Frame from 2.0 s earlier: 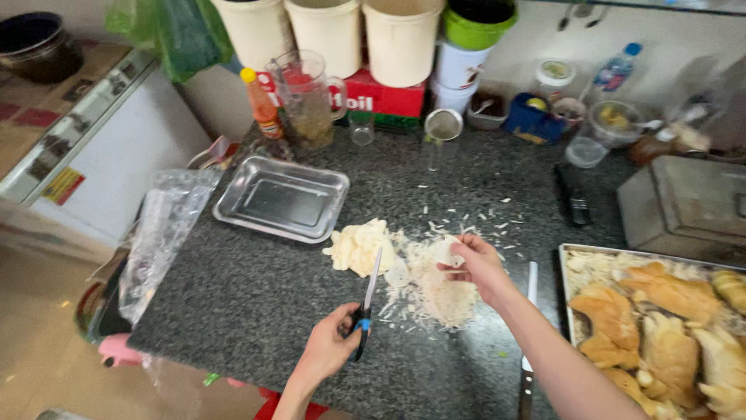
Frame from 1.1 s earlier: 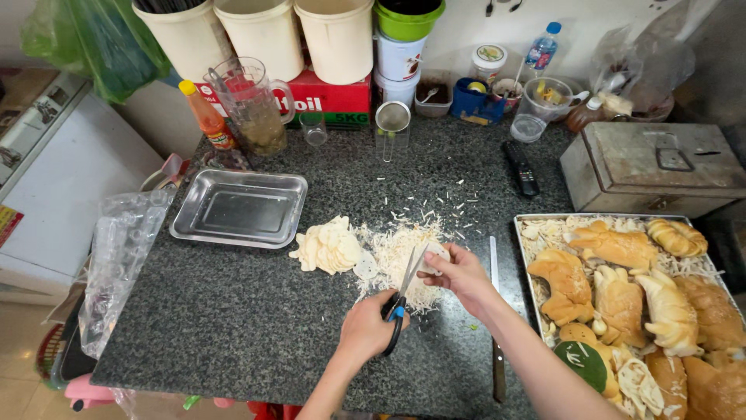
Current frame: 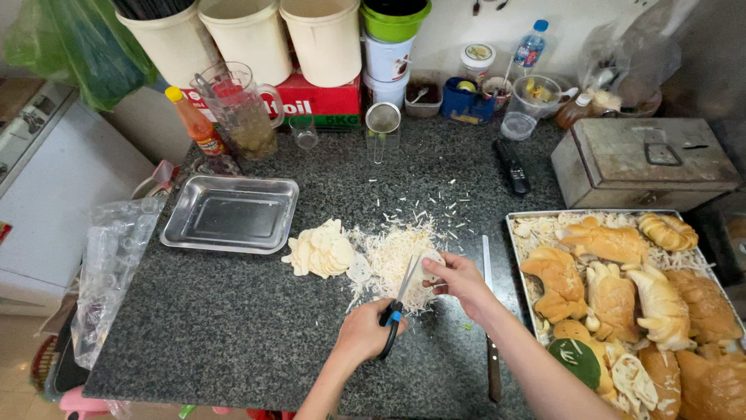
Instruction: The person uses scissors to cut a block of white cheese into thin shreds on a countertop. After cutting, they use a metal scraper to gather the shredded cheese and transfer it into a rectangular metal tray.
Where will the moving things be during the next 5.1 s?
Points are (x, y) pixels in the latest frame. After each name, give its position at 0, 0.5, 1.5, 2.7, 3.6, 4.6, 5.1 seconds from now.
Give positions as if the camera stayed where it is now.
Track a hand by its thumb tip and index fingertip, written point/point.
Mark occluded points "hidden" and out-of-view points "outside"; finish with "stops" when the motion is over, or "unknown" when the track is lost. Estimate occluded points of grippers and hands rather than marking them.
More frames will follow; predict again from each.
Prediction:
left hand: (406, 322)/(397, 305) (408, 320)/(400, 315) (407, 324)/(400, 313) (408, 323)/(399, 307) (406, 324)/(396, 307) (404, 322)/(401, 320) (404, 327)/(396, 308)

